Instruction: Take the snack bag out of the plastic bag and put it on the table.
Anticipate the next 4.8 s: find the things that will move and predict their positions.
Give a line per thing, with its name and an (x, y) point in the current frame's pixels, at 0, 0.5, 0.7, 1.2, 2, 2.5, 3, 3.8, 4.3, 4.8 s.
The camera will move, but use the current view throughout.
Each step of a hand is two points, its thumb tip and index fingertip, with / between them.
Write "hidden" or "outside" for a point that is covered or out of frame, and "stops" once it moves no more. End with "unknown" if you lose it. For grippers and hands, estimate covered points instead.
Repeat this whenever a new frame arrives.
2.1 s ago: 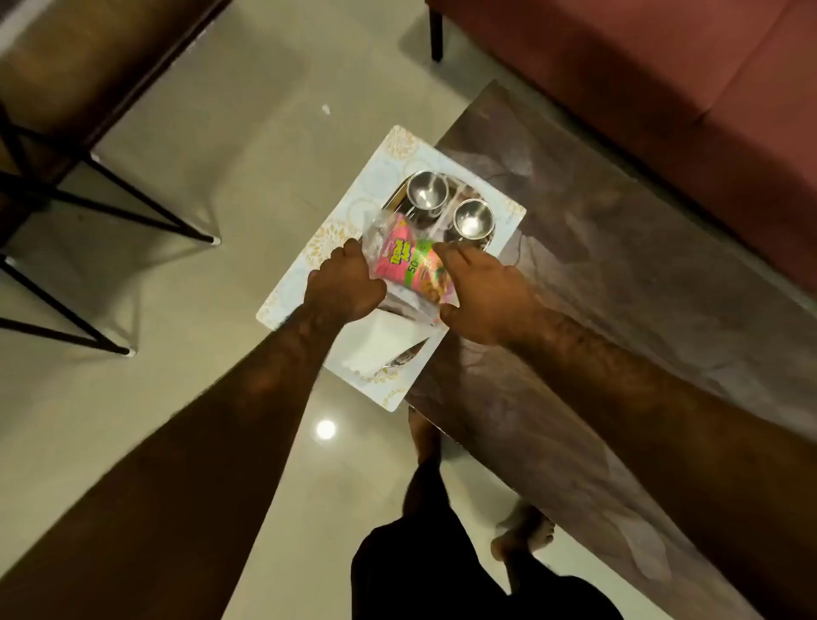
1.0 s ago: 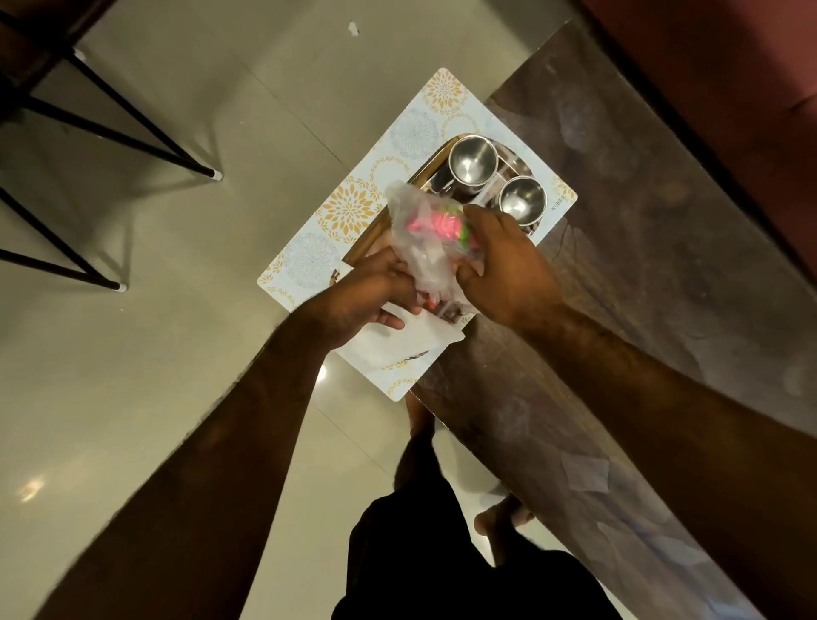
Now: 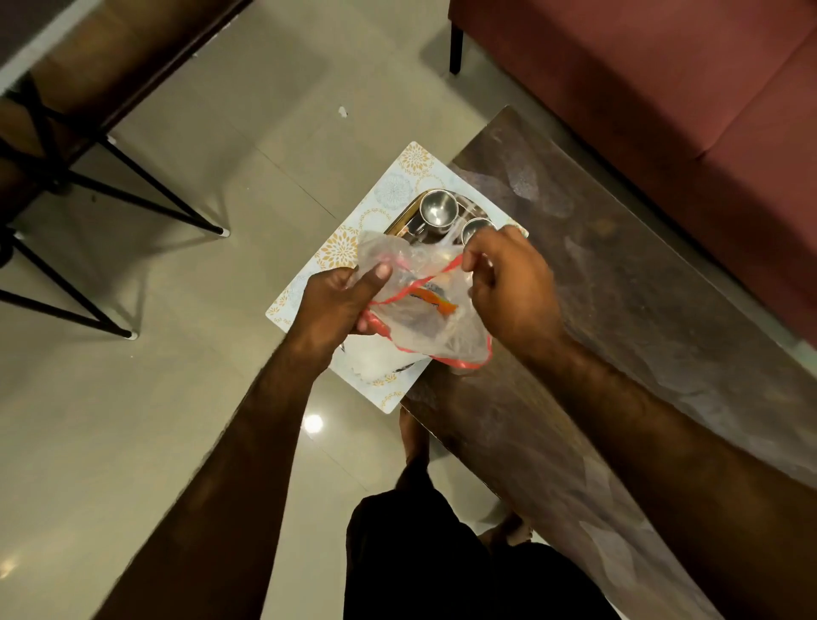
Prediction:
clear plastic bag with red rim: (425, 300) (424, 261) (426, 253) (449, 231) (432, 234) (411, 247) (419, 261) (403, 258) stops
orange Kurkure snack packet: (434, 300) (404, 294) (407, 276) (389, 273) (382, 257) (491, 288) (592, 314) (507, 310) (510, 298) (510, 298)
pink Tedhe Medhe snack packet: (411, 266) (427, 269) (430, 261) (397, 246) (397, 264) (397, 276) (418, 284) (422, 281) (419, 280) (403, 282)
left hand: (394, 271)/(381, 303) (377, 280)/(380, 246) (366, 300)/(377, 271) (390, 300)/(388, 215) (368, 301)/(369, 221) (383, 292)/(381, 227) (391, 290)/(391, 237) (356, 289)/(367, 224) (364, 288)/(371, 224) (372, 298)/(369, 230)
right hand: (488, 265)/(462, 255) (438, 301)/(450, 204) (454, 287)/(480, 183) (408, 299)/(399, 278) (404, 299)/(395, 267) (490, 309)/(515, 274) (603, 299)/(600, 299) (520, 293)/(517, 295) (518, 309)/(540, 281) (432, 273)/(412, 251)

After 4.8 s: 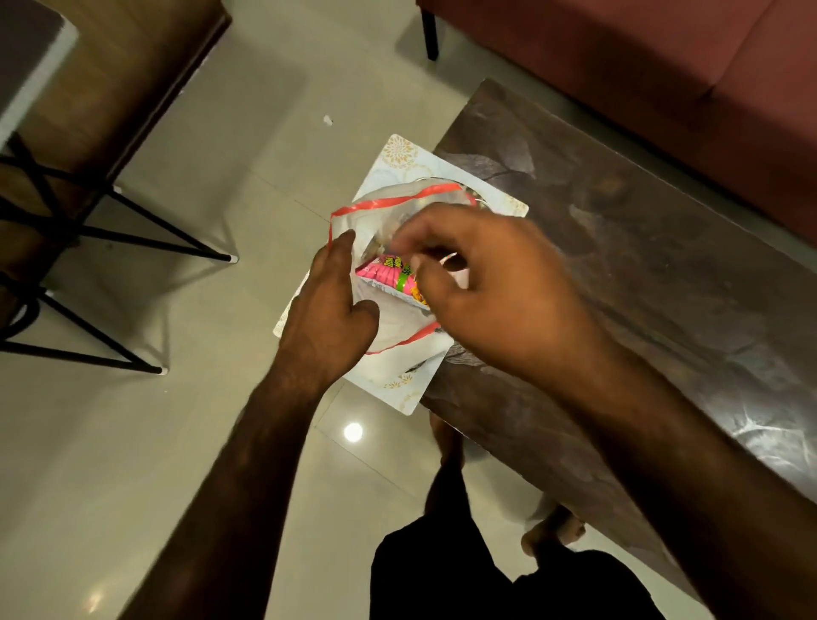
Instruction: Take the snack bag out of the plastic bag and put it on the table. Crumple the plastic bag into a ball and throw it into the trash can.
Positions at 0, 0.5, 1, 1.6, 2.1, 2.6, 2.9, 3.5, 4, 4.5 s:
clear plastic bag with red rim: (393, 256) (402, 262) (387, 264) (435, 244) (406, 255) (407, 250) (395, 251) (405, 251) (451, 315) (526, 409)
pink Tedhe Medhe snack packet: (393, 279) (380, 276) (388, 262) (391, 291) (507, 343) (517, 367) (490, 350) (479, 344) stops
left hand: (363, 300)/(349, 231) (359, 328)/(346, 250) (360, 320)/(337, 243) (379, 284)/(397, 268) (373, 308)/(376, 230) (363, 299)/(366, 226) (352, 300)/(353, 230) (363, 283)/(362, 218) (416, 299)/(433, 292) (514, 382)/(552, 366)
right hand: (411, 263)/(389, 243) (392, 313)/(400, 279) (376, 280)/(391, 270) (406, 278)/(420, 248) (517, 369)/(494, 305) (508, 368)/(511, 352) (486, 350)/(495, 338) (484, 369)/(516, 326) (450, 392)/(497, 268) (520, 443)/(540, 406)

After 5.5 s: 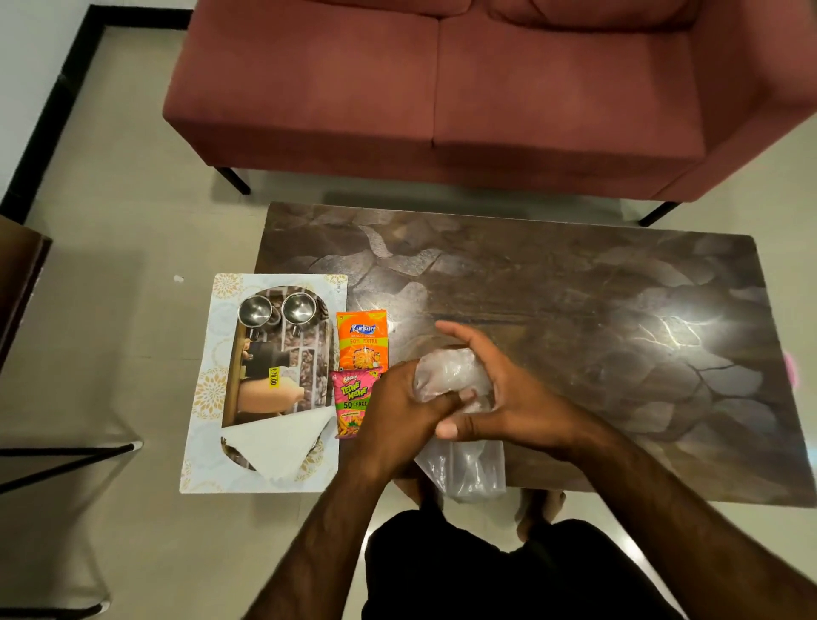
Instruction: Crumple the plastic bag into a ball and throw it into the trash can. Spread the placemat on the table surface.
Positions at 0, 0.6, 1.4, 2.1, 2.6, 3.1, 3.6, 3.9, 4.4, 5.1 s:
clear plastic bag with red rim: (457, 415) (557, 390) (720, 368) (783, 390) (793, 373) (745, 362) (745, 362) (745, 362) hidden hidden
left hand: (471, 386)/(461, 359) (692, 346)/(708, 361) outside outside outside outside outside (755, 328)/(751, 273) (551, 335)/(532, 277) (342, 406)/(312, 366)
right hand: (438, 433)/(435, 328) (682, 431)/(680, 319) outside outside outside outside outside (792, 331)/outside (599, 336)/(607, 271) (382, 401)/(375, 345)

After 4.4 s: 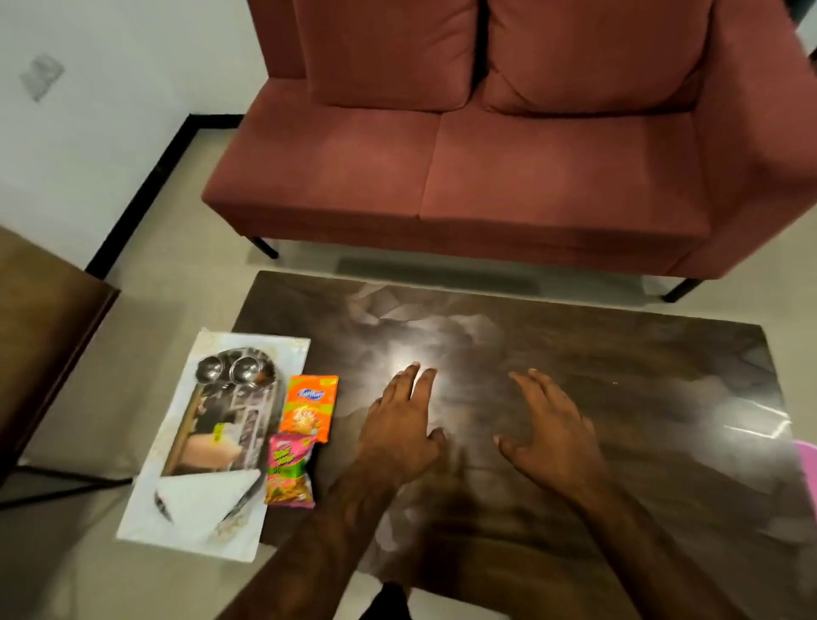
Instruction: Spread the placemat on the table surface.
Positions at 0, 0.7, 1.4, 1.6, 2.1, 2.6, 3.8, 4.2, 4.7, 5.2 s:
orange Kurkure snack packet: (309, 407) (309, 407) (309, 407) (309, 407) (309, 407) (309, 407) (260, 425) (252, 425) (262, 429) (282, 433)
pink Tedhe Medhe snack packet: (291, 469) (291, 469) (291, 469) (291, 469) (295, 466) (283, 435) (216, 424) (217, 423) (219, 424) (240, 423)
white floral placemat: (217, 441) (217, 441) (217, 441) (217, 441) (217, 441) (217, 441) (217, 441) (237, 422) (224, 421) (166, 424)
steel serving tray with cups and napkins: (223, 432) (223, 432) (223, 432) (223, 432) (223, 432) (223, 432) (223, 432) (234, 427) (237, 429) (247, 425)
left hand: (443, 424)/(432, 361) (243, 471)/(231, 426) (209, 498)/(207, 469) (218, 487)/(220, 463) (258, 463)/(261, 445) (266, 438)/(256, 420) (194, 416)/(196, 410) (167, 437)/(158, 427) (157, 438)/(154, 427) (121, 423)/(127, 401)
right hand: (485, 433)/(510, 361) (269, 472)/(284, 413) (268, 478)/(279, 434) (280, 472)/(299, 432) (299, 473)/(306, 448) (286, 440)/(288, 417) (257, 438)/(268, 427) (260, 424)/(279, 426) (256, 435)/(267, 430) (278, 441)/(283, 434)

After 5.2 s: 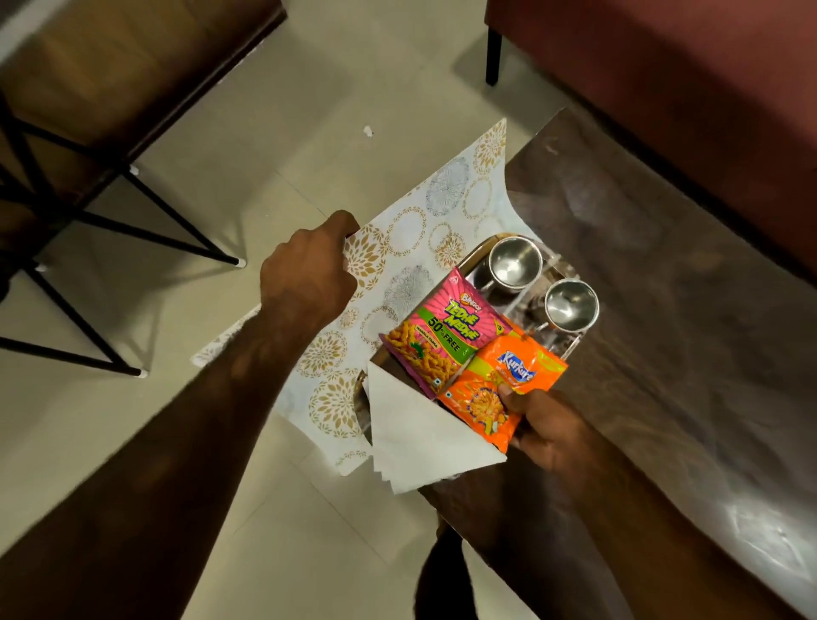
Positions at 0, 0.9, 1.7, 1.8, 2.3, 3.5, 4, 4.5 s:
pink Tedhe Medhe snack packet: (444, 330) (457, 348) stops
white floral placemat: (383, 294) (381, 157) (602, 310) (599, 334) (714, 458) (767, 510) (789, 506) (812, 530)
steel serving tray with cups and napkins: (472, 352) (455, 461) stops
left hand: (337, 264)/(353, 233) (262, 21)/outside outside outside outside (811, 594)/outside outside (795, 548)/(810, 503)
right hand: (494, 391)/(494, 379) (554, 404)/(574, 381) outside outside outside outside outside outside

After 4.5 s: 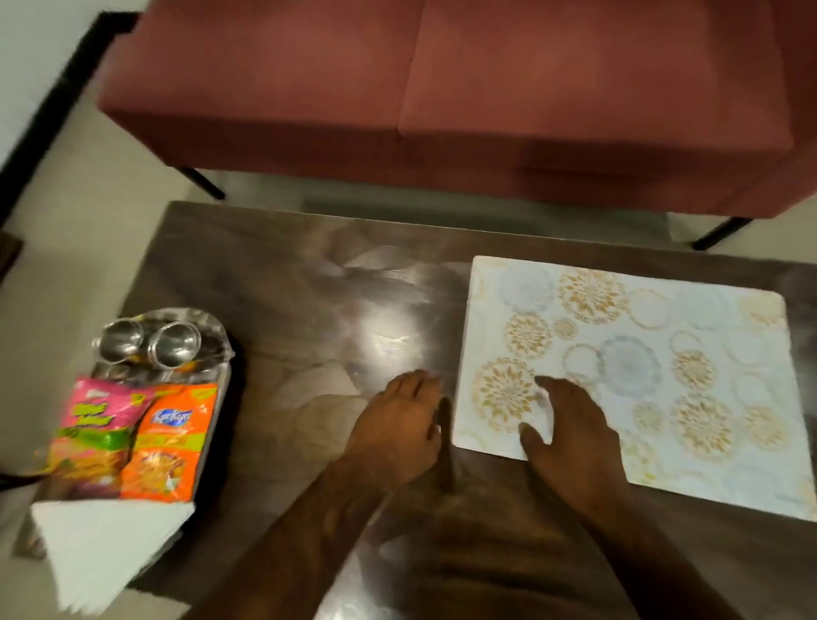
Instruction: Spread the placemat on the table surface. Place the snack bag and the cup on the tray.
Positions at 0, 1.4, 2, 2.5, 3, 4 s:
orange Kurkure snack packet: (168, 441) (180, 438) (265, 441) (279, 447) (264, 447) (259, 444)
pink Tedhe Medhe snack packet: (97, 435) (98, 431) (183, 429) (199, 446) (186, 444) (178, 442)
steel serving tray with cups and napkins: (138, 428) (189, 430) (260, 429) (265, 441) (248, 441) (232, 435)
white perforated plastic basket: (214, 409) (182, 424) (155, 438) (132, 429) (81, 428) (81, 428)
left hand: (428, 421)/(433, 376) (86, 451)/(92, 450) (67, 439)/(68, 439) (59, 446)/(65, 431) (72, 436)/(74, 420) (188, 452)/(187, 426)
right hand: (508, 424)/(522, 378) (212, 455)/(208, 439) (288, 463)/(290, 449) (301, 468)/(307, 456) (298, 475)/(293, 474) (282, 483)/(310, 437)

